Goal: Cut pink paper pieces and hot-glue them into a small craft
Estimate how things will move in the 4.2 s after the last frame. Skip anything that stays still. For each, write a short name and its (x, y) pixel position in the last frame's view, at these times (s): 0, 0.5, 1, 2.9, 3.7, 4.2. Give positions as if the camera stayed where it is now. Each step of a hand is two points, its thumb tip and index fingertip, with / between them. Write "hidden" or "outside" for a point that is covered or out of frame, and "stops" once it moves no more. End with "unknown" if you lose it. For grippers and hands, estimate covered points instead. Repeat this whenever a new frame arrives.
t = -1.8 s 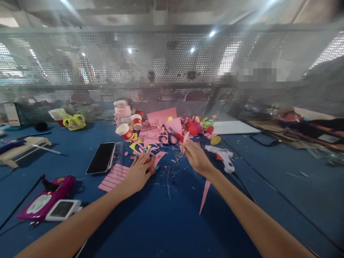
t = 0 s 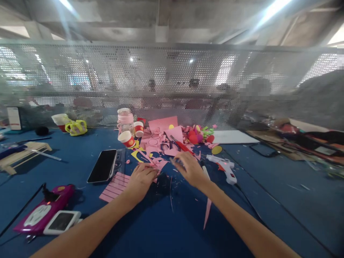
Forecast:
large pink paper sheet: (175, 134) (175, 134) (174, 133) (182, 145) (177, 189) (176, 187)
left hand: (158, 176)/(160, 172) (159, 180)/(164, 177) (160, 180)/(165, 177) (144, 164)/(148, 166) (160, 181)/(160, 182) (161, 183)/(151, 166)

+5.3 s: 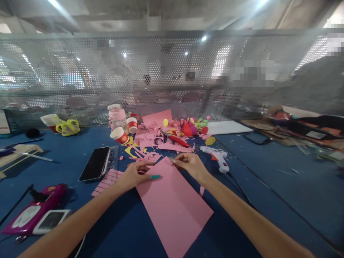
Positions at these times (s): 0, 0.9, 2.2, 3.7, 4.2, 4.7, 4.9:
large pink paper sheet: (173, 204) (171, 211) stops
white hot glue gun: (217, 156) (217, 156) hidden (171, 155) stops
left hand: (157, 177)/(156, 164) (157, 178)/(155, 159) (164, 199)/(181, 192) (161, 192)/(172, 182) stops
right hand: (173, 160)/(175, 163) (165, 162)/(165, 160) unknown

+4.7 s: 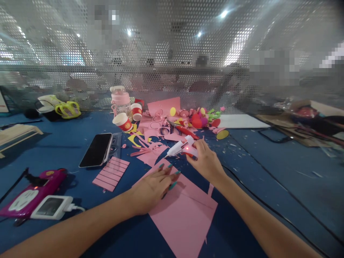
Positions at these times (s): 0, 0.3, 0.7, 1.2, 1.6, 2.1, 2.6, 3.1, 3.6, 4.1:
white hot glue gun: (184, 148) (183, 148) (183, 148) (183, 147) (184, 147) (184, 148) (184, 148) (184, 148) (184, 148) (205, 137)
right hand: (188, 153)/(191, 149) (189, 152)/(191, 148) (189, 153)/(191, 148) (189, 153)/(191, 149) (189, 152)/(191, 149) (189, 152)/(191, 149) (190, 152)/(191, 149) (190, 152)/(191, 149) (191, 152)/(192, 149) (202, 145)/(210, 140)

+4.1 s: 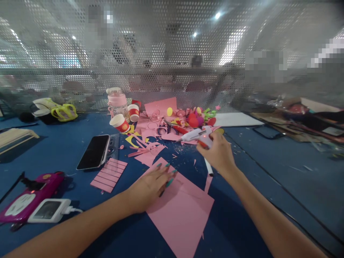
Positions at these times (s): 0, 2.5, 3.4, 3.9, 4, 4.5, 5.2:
large pink paper sheet: (176, 207) (170, 212) (172, 213) (171, 209) stops
white hot glue gun: (201, 135) (210, 147) stops
left hand: (163, 185)/(178, 174) (161, 168)/(156, 172) (161, 171)/(158, 163) (162, 170)/(156, 153) stops
right hand: (199, 144)/(206, 139) (178, 155)/(179, 162) (179, 154)/(184, 163) stops

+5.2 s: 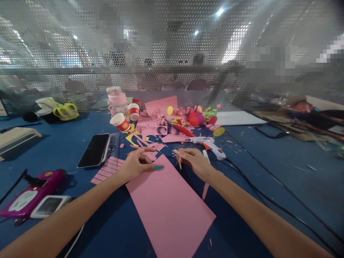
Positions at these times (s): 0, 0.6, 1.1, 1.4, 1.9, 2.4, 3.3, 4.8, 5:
right hand: (177, 152)/(181, 162) (190, 140)/(182, 160) (180, 150)/(189, 162) (178, 150)/(188, 161) (177, 149)/(185, 161) (177, 149)/(185, 162) (180, 147)/(187, 159) (197, 138)/(187, 157) (192, 140)/(185, 157)

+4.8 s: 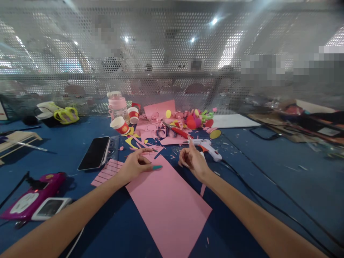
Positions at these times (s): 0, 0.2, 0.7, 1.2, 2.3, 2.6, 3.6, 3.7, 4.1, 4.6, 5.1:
large pink paper sheet: (168, 204) (168, 204) (168, 204) (168, 204) (171, 210) stops
left hand: (159, 167)/(154, 151) (160, 167)/(154, 151) (160, 167)/(154, 151) (160, 168)/(155, 152) (161, 157)/(162, 152) (166, 150)/(162, 156) (164, 155)/(160, 158) (165, 154)/(161, 158) (164, 157)/(159, 158) (165, 155)/(157, 159) (164, 154)/(160, 157)
right hand: (193, 140)/(184, 158) (188, 142)/(183, 158) (174, 153)/(180, 160) stops

